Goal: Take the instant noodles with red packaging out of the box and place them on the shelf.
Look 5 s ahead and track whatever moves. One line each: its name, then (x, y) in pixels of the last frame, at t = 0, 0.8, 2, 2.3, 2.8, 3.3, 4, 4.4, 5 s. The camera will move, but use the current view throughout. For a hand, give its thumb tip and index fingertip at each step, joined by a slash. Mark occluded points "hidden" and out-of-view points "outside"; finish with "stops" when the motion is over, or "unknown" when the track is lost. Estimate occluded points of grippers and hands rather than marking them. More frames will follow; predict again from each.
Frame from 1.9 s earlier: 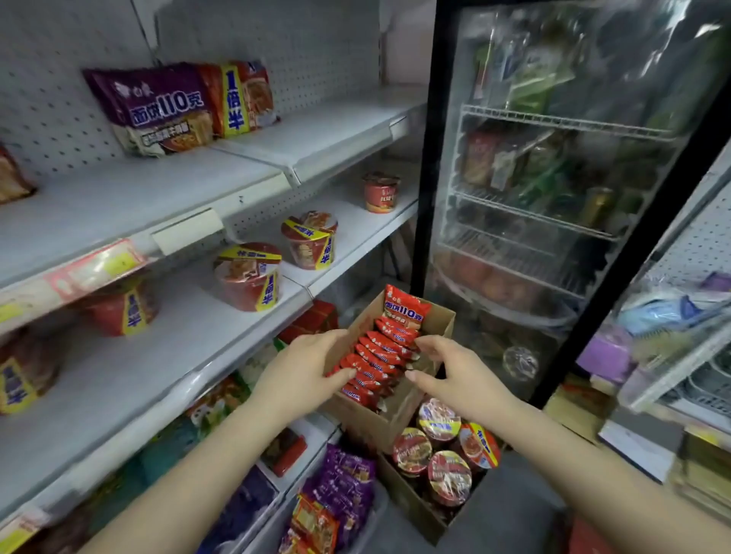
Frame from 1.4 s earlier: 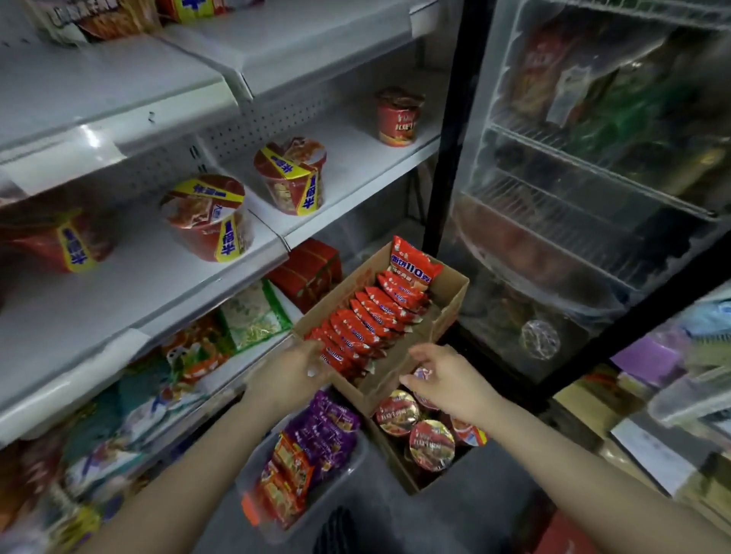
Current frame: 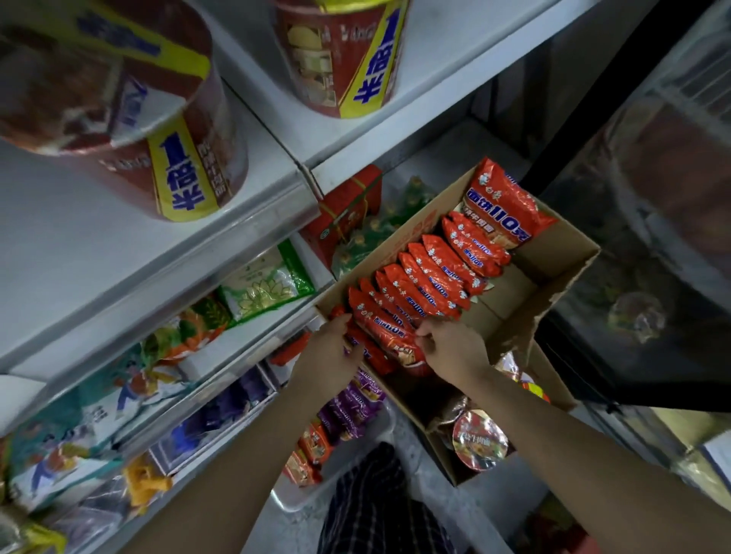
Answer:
bunch of red instant noodle packets: (383, 337) (497, 512) hidden hidden hidden hidden hidden hidden hidden
left hand: (362, 343)/(355, 317) (444, 551)/(389, 394) unknown
right hand: (419, 334)/(418, 335) (620, 350)/(630, 381) unknown

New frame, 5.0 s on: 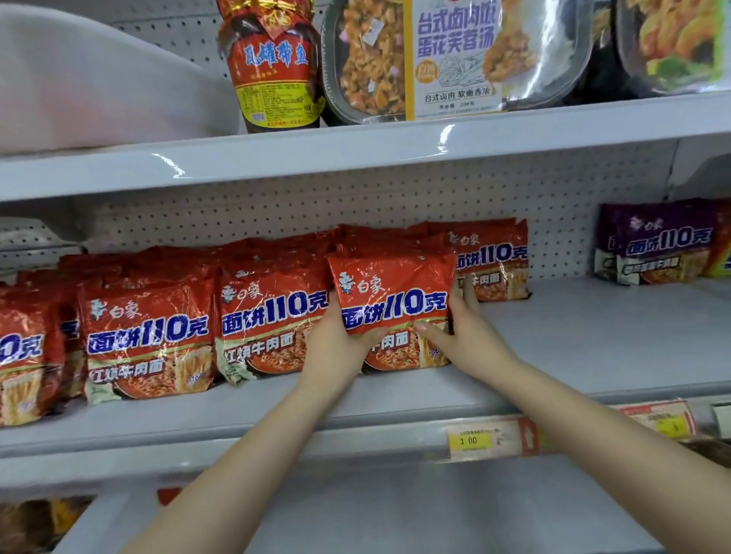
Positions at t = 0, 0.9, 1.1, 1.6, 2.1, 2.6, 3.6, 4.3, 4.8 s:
left hand: (389, 327)/(360, 296) (406, 323)/(360, 278) (403, 325)/(338, 253) (418, 333)/(353, 268) outside outside outside outside outside
right hand: (412, 320)/(441, 265) (429, 328)/(441, 280) (415, 338)/(443, 265) (471, 343)/(507, 286) outside outside outside outside outside

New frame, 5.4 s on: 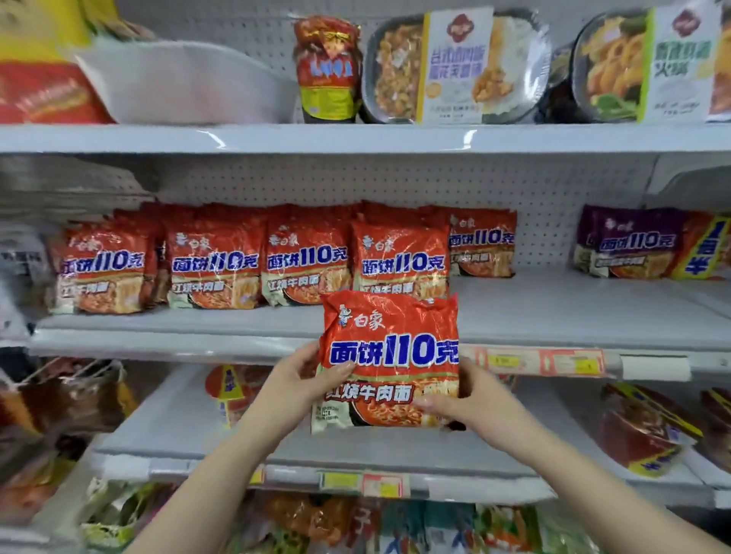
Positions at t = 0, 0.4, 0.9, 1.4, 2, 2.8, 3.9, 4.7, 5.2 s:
red instant noodle packet: (388, 360) (301, 264) (308, 272) stops
left hand: (355, 363)/(351, 346) (272, 265)/(268, 261) (280, 266)/(272, 263) (275, 277)/(242, 261) (483, 406)/(453, 366) outside outside outside outside/(728, 377)
right hand: (414, 404)/(422, 366) (328, 285)/(346, 273) (334, 277)/(345, 278) (348, 281)/(359, 262) (544, 442)/(550, 418) outside outside outside outside

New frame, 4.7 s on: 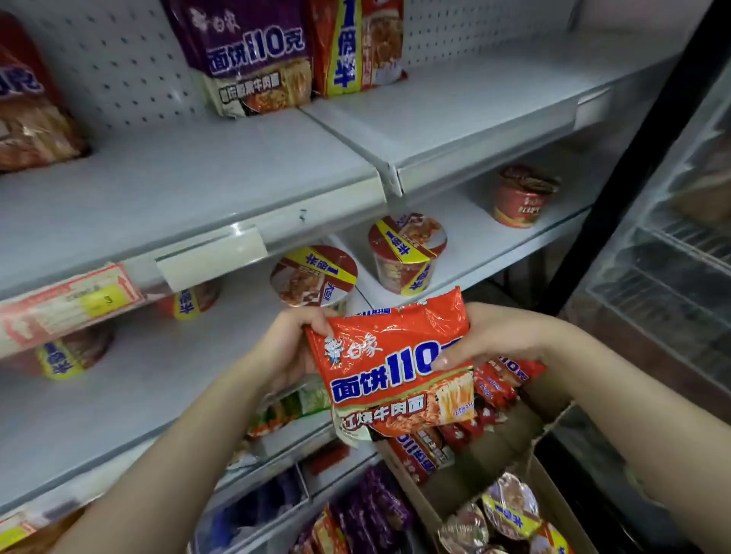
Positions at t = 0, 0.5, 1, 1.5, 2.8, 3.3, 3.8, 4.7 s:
red instant noodle packet: (394, 368) (325, 198) (54, 105) (3, 137) outside stops
red instant noodle packet: (456, 391) (456, 391) (456, 391) (456, 391) (456, 391) (456, 391) (458, 380) (454, 356)
left hand: (334, 339)/(354, 337) (295, 268)/(287, 245) (31, 168)/(15, 157) (10, 181)/outside (373, 98)/(383, 104) unknown
right hand: (437, 369)/(417, 344) (352, 191)/(354, 168) (113, 146)/(91, 95) (30, 175)/(48, 140) (431, 124)/(435, 94) (495, 342)/(501, 336) (484, 418)/(478, 419) (460, 398)/(459, 374)

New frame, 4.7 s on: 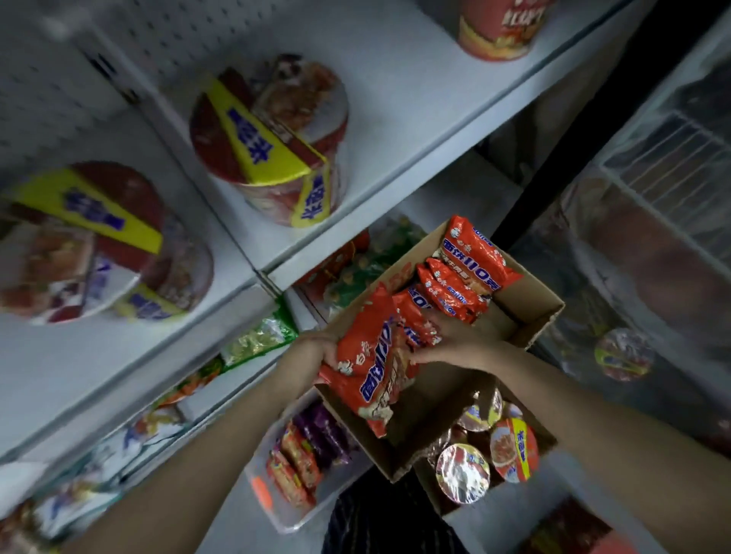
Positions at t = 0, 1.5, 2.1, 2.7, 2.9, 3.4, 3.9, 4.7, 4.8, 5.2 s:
red instant noodle packet: (368, 360) hidden hidden outside outside outside stops

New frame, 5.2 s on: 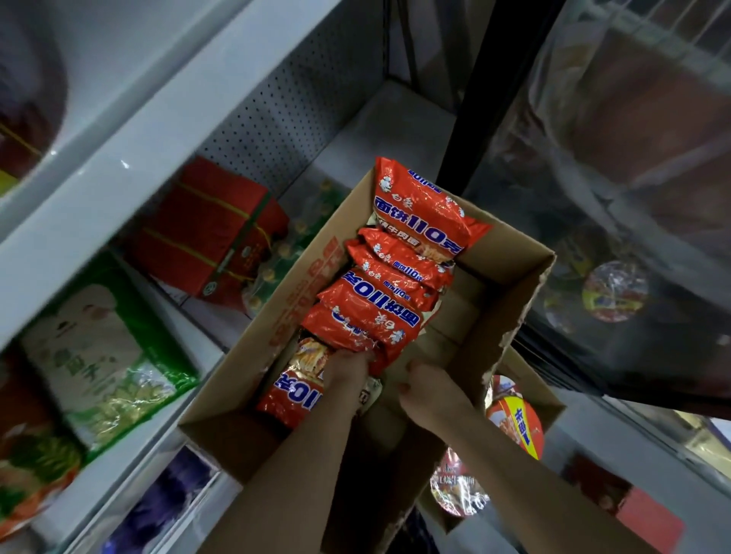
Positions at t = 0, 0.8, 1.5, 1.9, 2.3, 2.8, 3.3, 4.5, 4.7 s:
red instant noodle packet: (346, 327) (224, 432) hidden hidden hidden hidden hidden hidden hidden
red instant noodle packet: (423, 214) (423, 214) (423, 214) (423, 214) hidden hidden hidden (430, 201) (425, 209)
left hand: (373, 345)/(367, 354) (42, 435)/(57, 374) unknown
right hand: (404, 383)/(405, 385) (313, 455)/(289, 346) unknown

